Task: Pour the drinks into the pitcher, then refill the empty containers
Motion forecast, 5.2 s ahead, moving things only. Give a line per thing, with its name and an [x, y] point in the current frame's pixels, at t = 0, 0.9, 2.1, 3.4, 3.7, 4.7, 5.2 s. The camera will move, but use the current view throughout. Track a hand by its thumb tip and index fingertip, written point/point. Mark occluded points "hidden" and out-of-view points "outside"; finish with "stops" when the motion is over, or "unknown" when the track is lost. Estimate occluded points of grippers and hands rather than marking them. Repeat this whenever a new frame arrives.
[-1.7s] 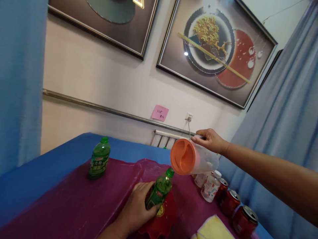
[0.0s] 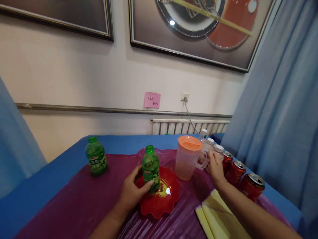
green plastic bottle: [151, 170] [137, 160] [165, 187] [222, 163] [227, 163] [226, 170] [226, 170]
left hand: [151, 180]/[146, 165] [141, 170]/[133, 160] [162, 203]/[164, 177] [157, 184]/[156, 170] [155, 182]/[155, 171] [139, 164]/[135, 158] [106, 159]/[100, 157]
right hand: [211, 153]/[208, 154] [186, 200]/[186, 205] [184, 198]/[186, 204] [218, 164]/[226, 155] [224, 161]/[234, 156] [189, 223]/[187, 218] [188, 215]/[188, 218]

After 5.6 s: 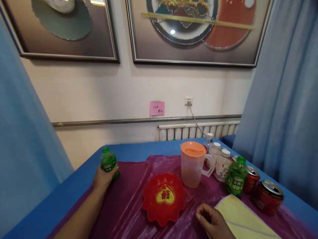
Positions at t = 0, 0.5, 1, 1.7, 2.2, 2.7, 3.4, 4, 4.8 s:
clear pitcher with orange lid: [192, 164] [192, 164] [192, 164] [191, 158] [189, 153] [183, 143] [175, 145] [174, 147] [171, 148]
green plastic bottle: [109, 165] [126, 155] [157, 170] [159, 177] [158, 178] [159, 181] stops
left hand: [118, 166]/[109, 164] [135, 160]/[127, 158] [160, 178]/[155, 167] [160, 185]/[156, 171] [161, 188]/[158, 173] [162, 191]/[160, 174] [162, 193]/[160, 177] stops

